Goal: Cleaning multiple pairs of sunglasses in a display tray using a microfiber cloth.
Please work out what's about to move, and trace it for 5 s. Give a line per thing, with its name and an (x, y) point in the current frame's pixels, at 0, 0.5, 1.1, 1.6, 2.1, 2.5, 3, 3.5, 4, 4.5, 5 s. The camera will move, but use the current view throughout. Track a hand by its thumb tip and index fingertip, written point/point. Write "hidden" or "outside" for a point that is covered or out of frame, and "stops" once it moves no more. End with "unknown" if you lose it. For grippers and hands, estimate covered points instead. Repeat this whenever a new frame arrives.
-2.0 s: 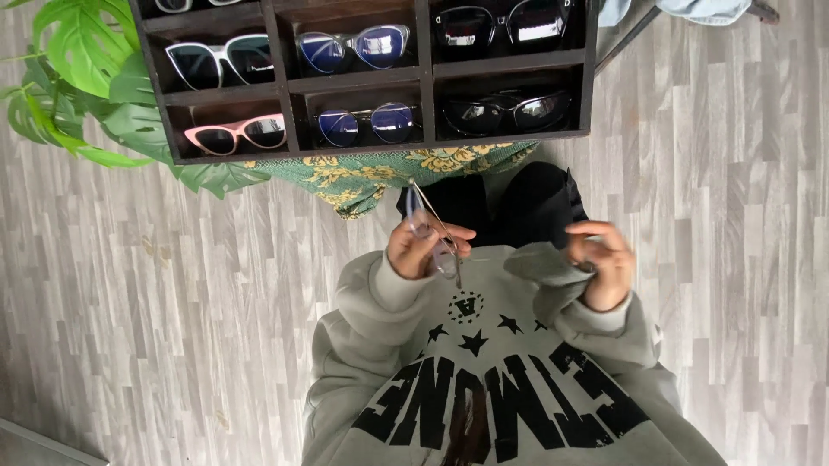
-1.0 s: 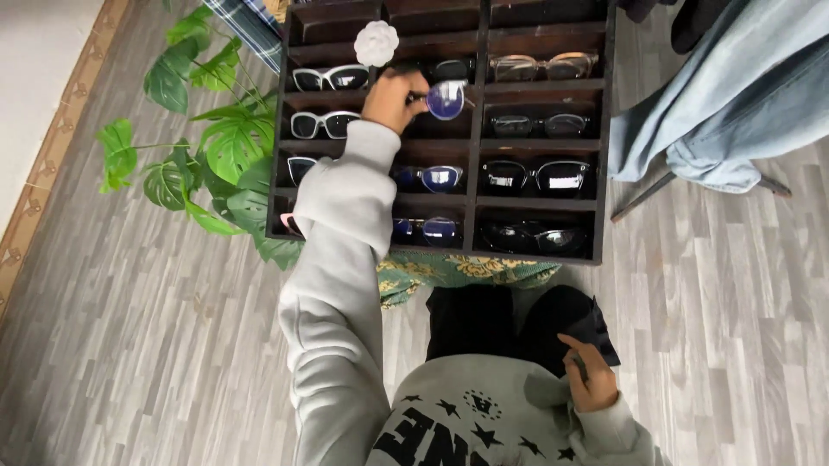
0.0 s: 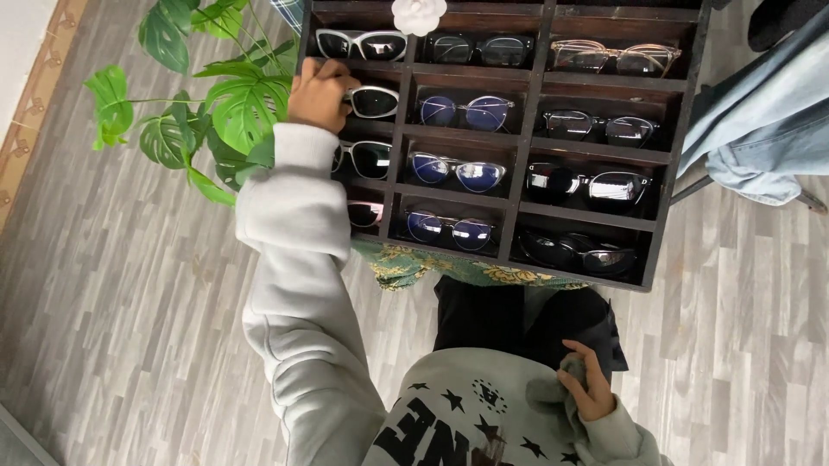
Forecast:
round wire-frame glasses: (464, 111) (464, 111) (464, 111) (472, 107) (515, 291) (525, 343) (510, 356) (555, 378) (540, 332) (547, 355) (552, 359)
silver wraparound sunglasses: (355, 100) (330, 91) (350, 97) (351, 114) stops
gray cleaning cloth: (557, 395) (551, 386) (541, 377) (547, 377) (587, 382) (575, 399) (609, 418) (559, 411) (601, 370) (611, 378) (583, 345)
left hand: (340, 108)/(358, 85) (321, 101)/(316, 89) (344, 94)/(355, 79) (448, 100)/(459, 104) (514, 286)/(520, 278) (519, 342)/(524, 341) (503, 353)/(507, 353) (549, 370)/(553, 363) (528, 335)/(528, 324) (539, 352)/(538, 353) (543, 364)/(540, 370)
right hand: (563, 369)/(566, 341) (568, 382)/(570, 352) (552, 373)/(556, 347) (563, 378)/(562, 353) (595, 385)/(581, 349) (565, 374)/(570, 385) (619, 407)/(618, 413) (548, 368)/(553, 369) (622, 365)/(625, 356) (633, 382)/(643, 383) (599, 394)/(587, 382)

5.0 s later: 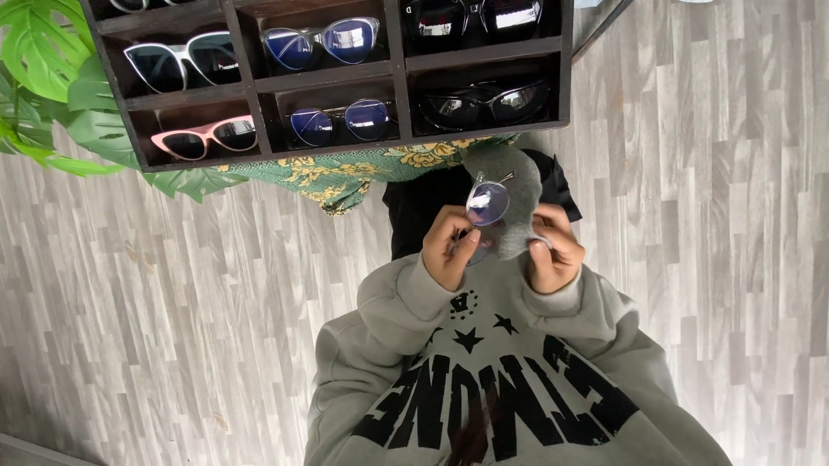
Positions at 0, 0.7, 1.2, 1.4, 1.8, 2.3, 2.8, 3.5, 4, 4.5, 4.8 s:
round wire-frame glasses: (481, 220) (481, 227) outside outside outside outside stops
silver wraparound sunglasses: (145, 4) (145, 4) (145, 4) (145, 4) (145, 4) outside outside (509, 219) (528, 220) stops
gray cleaning cloth: (513, 197) (492, 214) (508, 219) (510, 228) (504, 223) (506, 222) (500, 218) (564, 213) (541, 215) (551, 201) (548, 203)
left hand: (474, 230)/(474, 236) (469, 241)/(477, 248) outside outside outside outside outside (514, 235)/(506, 234) (524, 235)/(525, 227) (519, 231)/(520, 225) (525, 232)/(530, 222)
right hand: (535, 241)/(524, 233) (509, 208)/(529, 190) (522, 225)/(528, 207) (527, 232)/(532, 211) (519, 225)/(522, 206) (522, 222)/(526, 203) (526, 227)/(522, 208) (590, 240)/(592, 232) (559, 192)/(552, 196) (556, 188)/(590, 160) (562, 184)/(589, 162)

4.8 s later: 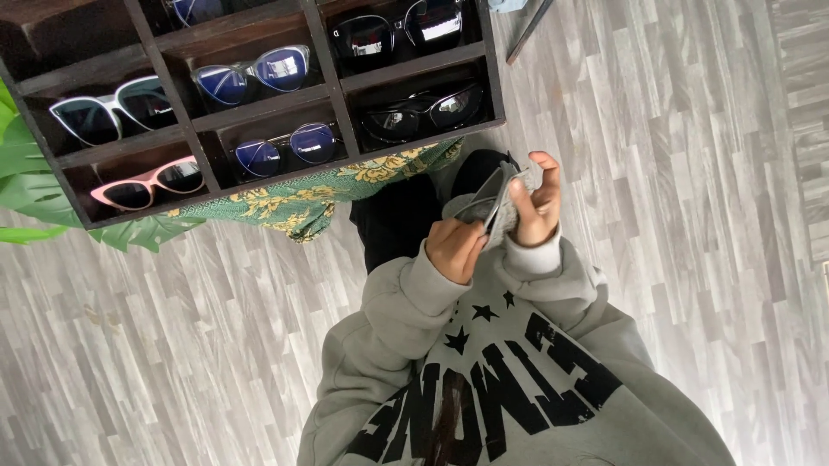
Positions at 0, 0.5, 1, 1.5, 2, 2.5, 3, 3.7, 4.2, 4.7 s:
silver wraparound sunglasses: (490, 220) (471, 208) (478, 212) (426, 205) (421, 218) (406, 231) (399, 238) (370, 245) (376, 247) (406, 244)
gray cleaning cloth: (503, 203) (481, 214) (488, 211) (501, 194) (483, 225) (446, 231) (450, 230) (481, 230) (454, 250) (465, 243)
left hand: (484, 234)/(487, 224) (461, 228)/(462, 222) (467, 230)/(465, 225) (412, 222)/(435, 206) (425, 233)/(424, 207) (415, 246)/(395, 211) (396, 254)/(386, 219) (375, 262)/(354, 229) (370, 261)/(367, 238) (408, 246)/(410, 242)
right hand: (511, 183)/(533, 159) (470, 216)/(507, 176) (484, 208)/(511, 144) (533, 199)/(537, 179) (503, 240)/(506, 220) (449, 251)/(434, 239) (452, 277)/(433, 275) (503, 252)/(500, 245) (468, 231)/(429, 221) (445, 245)/(443, 228)

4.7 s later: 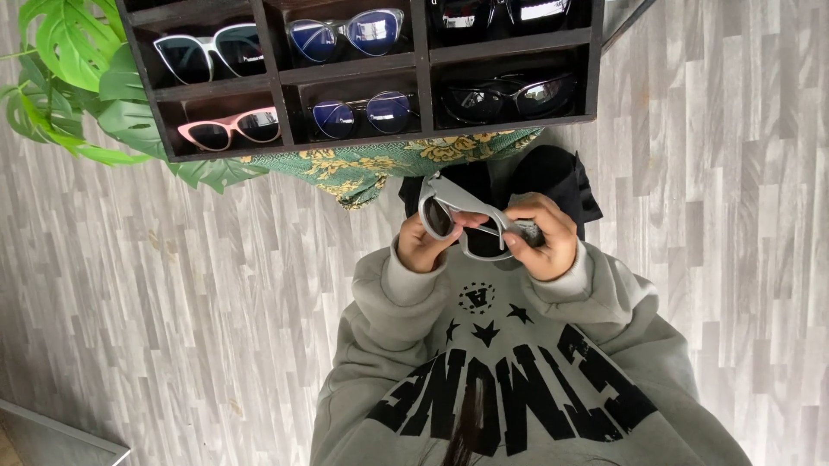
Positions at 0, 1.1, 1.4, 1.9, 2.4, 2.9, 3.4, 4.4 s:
silver wraparound sunglasses: (464, 223) (484, 254) (491, 262) (438, 238) (462, 253) (442, 239) (444, 225) (505, 282)
gray cleaning cloth: (523, 233) (538, 218) (524, 195) (535, 222) (478, 238) (486, 245) (544, 246) (598, 260)
left hand: (463, 226)/(466, 223) (490, 255)/(495, 252) (497, 262)/(513, 252) (441, 236)/(445, 232) (467, 245)/(459, 244) (446, 232)/(439, 233) (449, 208)/(450, 216) (518, 279)/(517, 300)
right hand: (502, 231)/(503, 214) (530, 257)/(535, 206) (508, 244)/(496, 207) (559, 211)/(580, 196) (470, 257)/(467, 237) (511, 251)/(497, 231) (546, 245)/(535, 215) (559, 231)/(664, 189)

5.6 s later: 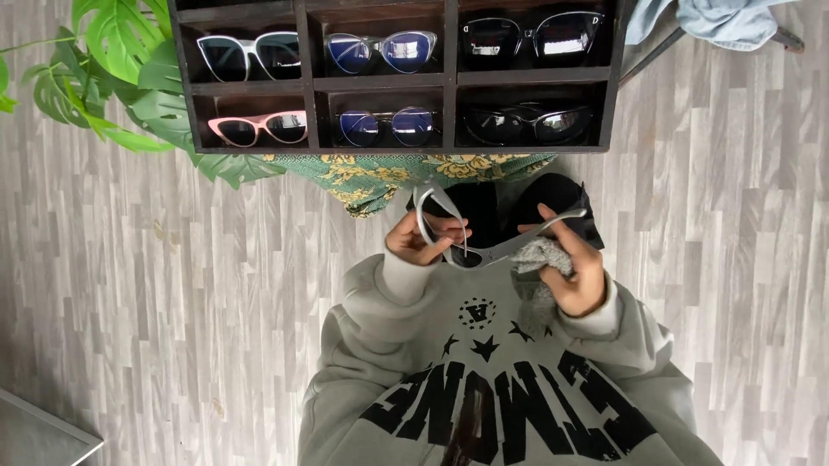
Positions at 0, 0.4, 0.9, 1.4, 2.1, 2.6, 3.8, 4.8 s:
silver wraparound sunglasses: (443, 236) (447, 225) outside outside outside stops
silver wraparound sunglasses: hidden hidden outside outside outside outside (527, 212) (516, 223)
gray cleaning cloth: (540, 261) (512, 249) (564, 258) (556, 253) (552, 247) (556, 247) (543, 240) (527, 262)
left hand: (457, 238)/(448, 226) (459, 241)/(446, 224) outside outside outside outside (504, 260)/(515, 257) (490, 250)/(502, 255)
right hand: (546, 258)/(541, 210) (526, 252)/(507, 214) (568, 261)/(560, 231) (564, 254)/(554, 224) (559, 245)/(576, 199) (569, 238)/(584, 217) (559, 205)/(601, 198) (519, 236)/(567, 213)

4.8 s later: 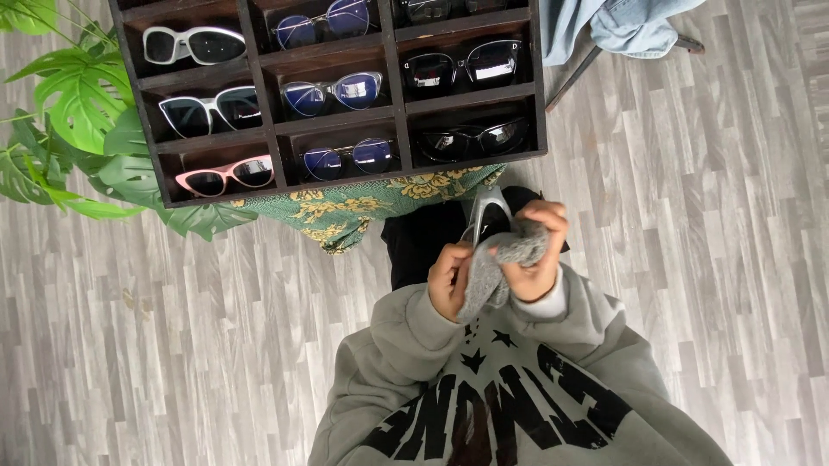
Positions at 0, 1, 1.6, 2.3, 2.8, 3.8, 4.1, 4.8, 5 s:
silver wraparound sunglasses: (484, 229) (481, 223) (439, 231) (434, 244) (439, 244) (442, 247) (445, 248) (467, 287) (468, 291)
gray cleaning cloth: (500, 263) (507, 246) (522, 229) (474, 248) (484, 250) (491, 267) (502, 268) (528, 256) (534, 234)
left hand: (465, 258)/(477, 261) (468, 254)/(480, 255) (420, 246)/(430, 232) (438, 261)/(433, 232) (437, 262)/(428, 231) (449, 248)/(443, 251) (444, 250)/(438, 252) (477, 288)/(475, 293) (478, 286)/(478, 296)
right hand: (489, 240)/(527, 213) (500, 212)/(526, 193) (542, 189)/(546, 181) (460, 239)/(480, 208) (465, 244)/(485, 207) (471, 259)/(470, 251) (480, 269)/(474, 259) (519, 245)/(526, 214) (546, 220)/(547, 189)

